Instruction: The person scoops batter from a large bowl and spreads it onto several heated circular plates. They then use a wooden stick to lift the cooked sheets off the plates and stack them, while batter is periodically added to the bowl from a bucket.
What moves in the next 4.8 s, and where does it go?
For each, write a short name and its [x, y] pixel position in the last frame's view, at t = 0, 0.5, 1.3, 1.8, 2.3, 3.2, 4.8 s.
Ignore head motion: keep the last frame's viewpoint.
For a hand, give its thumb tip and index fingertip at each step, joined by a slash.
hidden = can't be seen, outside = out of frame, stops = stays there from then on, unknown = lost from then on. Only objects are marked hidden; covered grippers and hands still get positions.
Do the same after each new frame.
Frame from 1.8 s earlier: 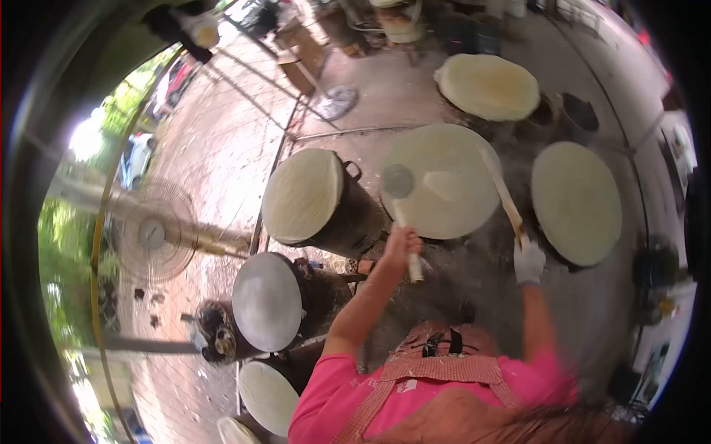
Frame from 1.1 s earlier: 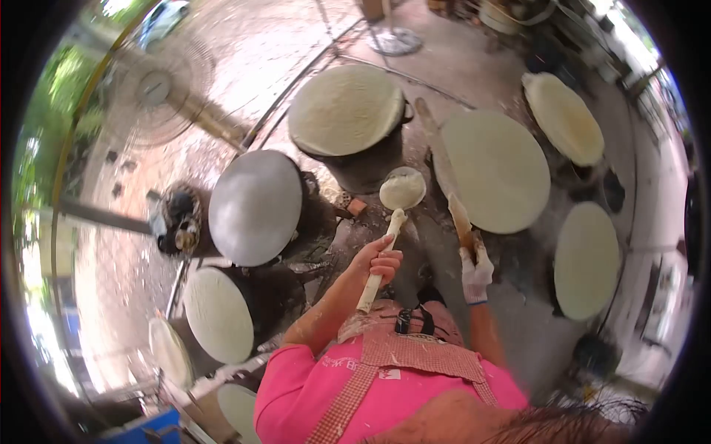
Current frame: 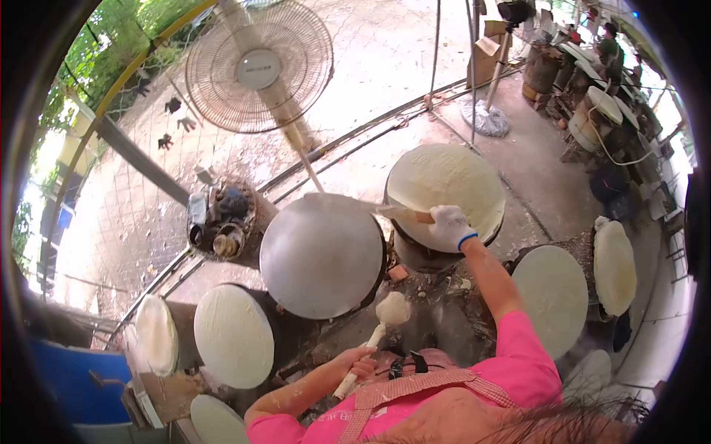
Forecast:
ladle with batter-coated handle: [378, 334] [395, 327] [467, 336] [424, 401] outside outside outside
long flat wooden spreading stick: [380, 210] [523, 92] [640, 314] [522, 428] outside outside outside
thin round cooked pancake sheet: [447, 194] [489, 145] [610, 269] hidden hidden hidden hidden
left hand: [374, 347]/[371, 352] [390, 341]/[380, 350] [467, 345]/[462, 358] [421, 410]/[425, 422] outside outside outside
right hand: [432, 222]/[435, 217] [528, 118]/[527, 124] [620, 311]/[614, 315] [561, 240]/[558, 236] outside outside outside

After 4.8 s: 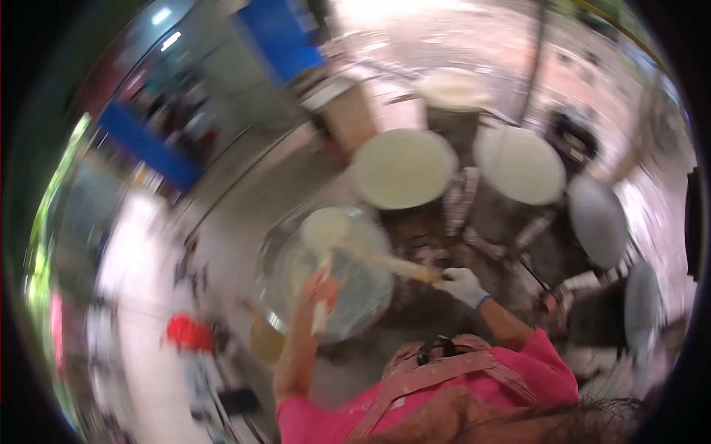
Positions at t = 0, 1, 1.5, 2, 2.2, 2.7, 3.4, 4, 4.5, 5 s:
ladle with batter-coated handle: [325, 262] [617, 212] [617, 189] [566, 212] [562, 210] [557, 218] [558, 226] [551, 227] [532, 233] [500, 243]
long flat wooden spreading stick: [394, 264] [631, 275] [624, 238] [619, 239] [622, 231] [616, 227] [628, 221] [598, 225] [600, 237] [611, 278]
left hand: [318, 266]/[316, 285] [616, 223]/[611, 223] [609, 203]/[615, 187] [557, 224]/[563, 207] [551, 225]/[558, 206] [550, 235]/[551, 216] [553, 245]/[551, 225] [550, 250]/[543, 234] [537, 257]/[531, 249] [504, 266]/[497, 256]
right hand: [438, 284]/[443, 280] [627, 294]/[629, 292] [615, 270]/[616, 272] [609, 253]/[609, 252] [618, 257]/[616, 257] [612, 257]/[611, 256] [629, 246]/[626, 246] [615, 254]/[612, 250] [623, 260]/[619, 257] [633, 321]/[631, 319]

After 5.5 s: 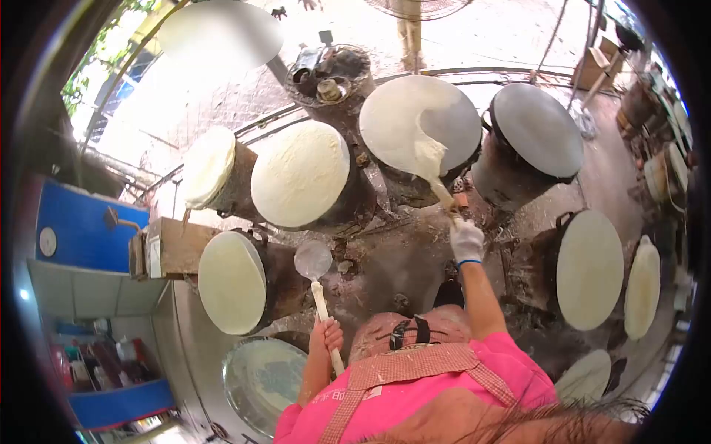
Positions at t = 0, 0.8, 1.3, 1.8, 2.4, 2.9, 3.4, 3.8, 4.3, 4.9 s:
ladle with batter-coated handle: [319, 296] [319, 281] [358, 262] [377, 255] [355, 249] [374, 173] [403, 176] [375, 243] [309, 397] [290, 424]
long flat wooden spreading stick: [437, 183] [456, 168] [468, 139] [469, 90] [456, 139] [473, 138] [442, 154] [403, 177] [285, 332] [278, 382]
left hand: [328, 320]/[326, 318] [321, 311]/[330, 289] [353, 287]/[356, 288] [379, 280]/[378, 284] [354, 267]/[350, 279] [378, 182]/[373, 190] [407, 183]/[409, 197] [375, 251]/[376, 267] [314, 396]/[323, 403] [292, 423]/[297, 425]
right hand: [450, 221]/[454, 218] [463, 198]/[465, 197] [473, 172]/[474, 171] [485, 132]/[486, 138] [480, 174]/[478, 171] [489, 163]/[492, 163] [475, 201]/[477, 196] [445, 219]/[444, 209] [334, 316]/[331, 310] [286, 372]/[286, 362]

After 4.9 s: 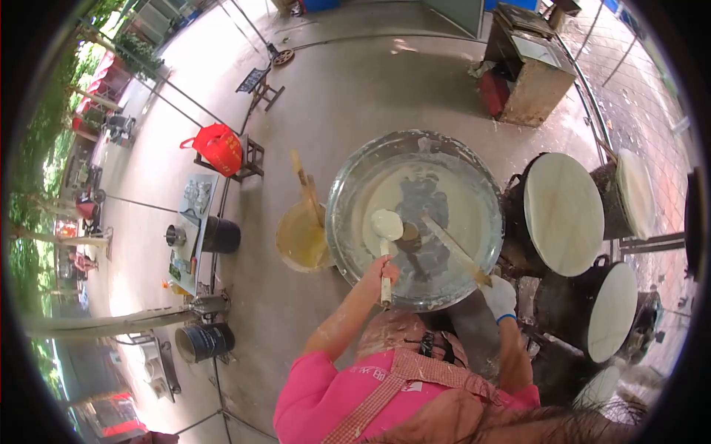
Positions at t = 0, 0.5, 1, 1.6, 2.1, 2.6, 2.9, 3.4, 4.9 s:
ladle with batter-coated handle: [386, 250] [374, 213] [374, 225] [378, 217] [377, 283] [449, 288] [547, 348] outside [570, 440]
long flat wooden spreading stick: [458, 252] [436, 210] [436, 216] [460, 224] [443, 274] [482, 314] [539, 367] outside outside
left hand: [388, 254]/[386, 263] [386, 228]/[385, 231] [390, 231]/[377, 227] [386, 240]/[383, 250] [372, 291]/[366, 303] [441, 289]/[427, 303] [531, 354]/[513, 365] outside [568, 432]/[573, 437]
right hand: [483, 283]/[490, 280] [465, 245]/[472, 245] [459, 249]/[468, 250] [493, 275]/[498, 261] [475, 323]/[477, 313] [489, 365]/[494, 360] [509, 412]/[510, 406] outside outside

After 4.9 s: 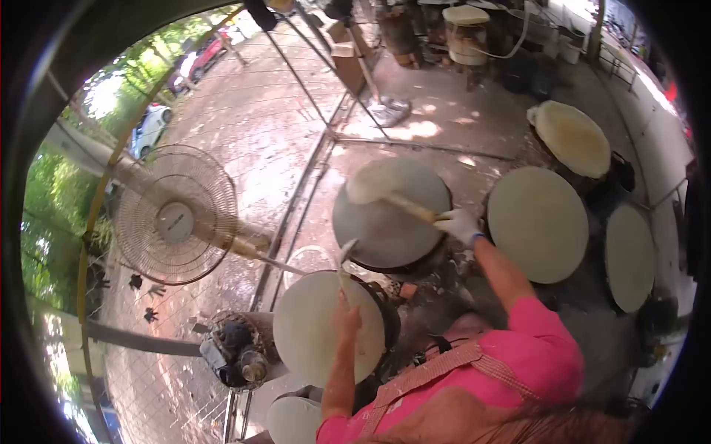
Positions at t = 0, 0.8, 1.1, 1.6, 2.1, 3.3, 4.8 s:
ladle with batter-coated handle: [343, 283] [332, 275] [364, 296] [375, 314] [378, 332] [375, 368] [390, 373]
long flat wooden spreading stick: [409, 206] [417, 174] [408, 193] [385, 179] [374, 206] [474, 227] [452, 242]
left hand: [354, 307]/[339, 289] [362, 297]/[347, 286] [378, 316]/[376, 330] [390, 337]/[388, 349] [392, 354]/[390, 366] [387, 391]/[387, 402] [400, 401]/[398, 408]
right hand: [438, 224]/[437, 220] [439, 188]/[438, 189] [438, 192]/[436, 194] [426, 186]/[421, 188] [417, 193]/[414, 194] [526, 227]/[519, 225] [465, 264]/[467, 264]

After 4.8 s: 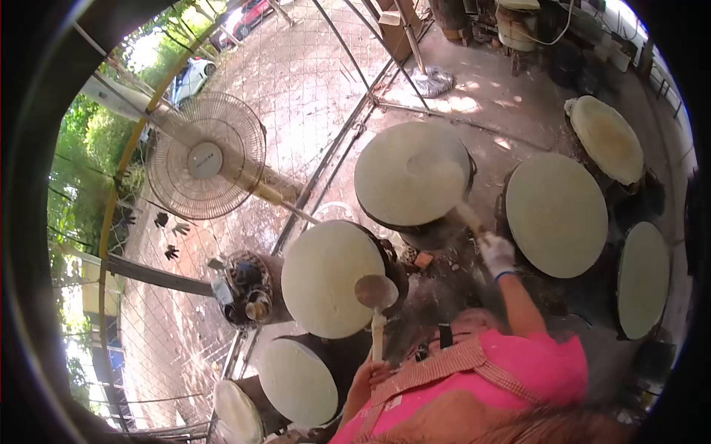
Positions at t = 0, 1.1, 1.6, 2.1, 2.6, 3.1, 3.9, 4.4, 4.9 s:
ladle with batter-coated handle: [378, 327] [377, 318] [369, 276] [397, 215] [388, 285] [405, 417] outside outside outside
long flat wooden spreading stick: [464, 211] [438, 209] [444, 182] [449, 215] [416, 233] [306, 399] outside outside outside
left hand: [381, 358]/[376, 366] [378, 341]/[371, 351] [371, 289]/[366, 297] [408, 218]/[405, 223] [388, 291]/[389, 307] [413, 422]/[420, 433] outside outside outside
right hand: [474, 236]/[477, 236] [456, 222]/[454, 220] [473, 198]/[478, 197] [476, 240]/[481, 239] [467, 275]/[470, 264] [335, 388]/[332, 378] outside outside outside

